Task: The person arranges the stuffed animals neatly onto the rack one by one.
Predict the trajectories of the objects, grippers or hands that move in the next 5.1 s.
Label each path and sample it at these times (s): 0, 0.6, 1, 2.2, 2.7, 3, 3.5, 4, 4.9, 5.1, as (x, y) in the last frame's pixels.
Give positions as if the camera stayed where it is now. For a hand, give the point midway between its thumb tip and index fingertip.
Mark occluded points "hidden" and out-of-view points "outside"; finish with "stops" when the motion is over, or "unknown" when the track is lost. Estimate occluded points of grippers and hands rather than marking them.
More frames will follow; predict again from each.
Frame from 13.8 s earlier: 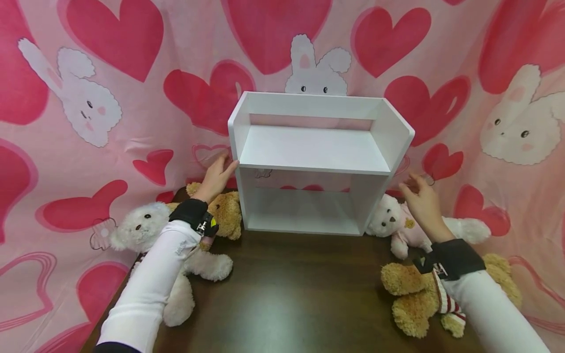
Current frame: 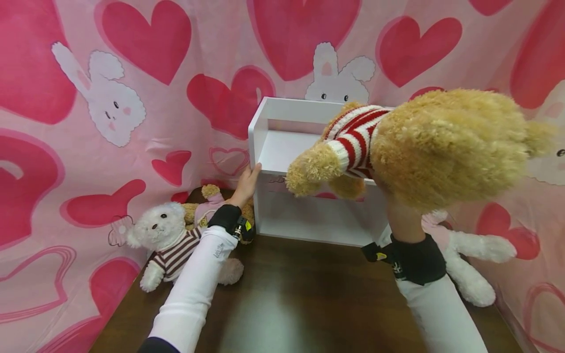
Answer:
tan teddy bear in red-striped sweater: hidden hidden hidden (307, 123) (301, 124) (300, 120) (294, 116) (287, 113) stops

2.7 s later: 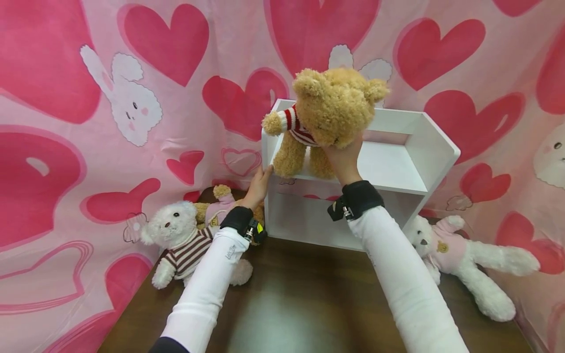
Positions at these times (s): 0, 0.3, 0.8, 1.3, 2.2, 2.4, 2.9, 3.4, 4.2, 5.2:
tan teddy bear in red-striped sweater: (314, 126) (313, 122) (308, 118) (300, 115) stops
right hand: (332, 119) (328, 110) (319, 108) (309, 125) (304, 136) (300, 144) (300, 172) (307, 198) (337, 235) (370, 246)

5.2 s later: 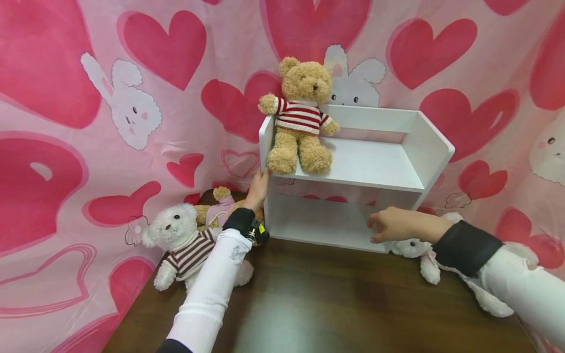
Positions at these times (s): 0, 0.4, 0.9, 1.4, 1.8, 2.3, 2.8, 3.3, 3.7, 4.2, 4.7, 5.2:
white teddy bear in pink shirt: (444, 259) (444, 259) (444, 259) (444, 259) (444, 259) (444, 259) (444, 259) (446, 249) (446, 247) stops
right hand: (371, 239) (388, 240) (411, 235) (435, 223) (442, 218) (447, 217) (445, 225) (443, 235) (440, 238) (439, 242) (435, 241) (432, 245)

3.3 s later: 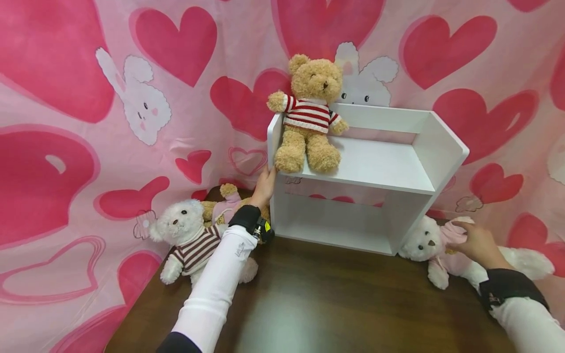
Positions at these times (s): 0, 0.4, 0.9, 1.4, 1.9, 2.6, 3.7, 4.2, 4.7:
white teddy bear in pink shirt: (458, 254) (458, 252) (458, 252) (458, 252) (458, 251) (459, 255) hidden hidden (463, 276)
right hand: (453, 239) (449, 242) (449, 246) (444, 244) (441, 249) (442, 252) unknown

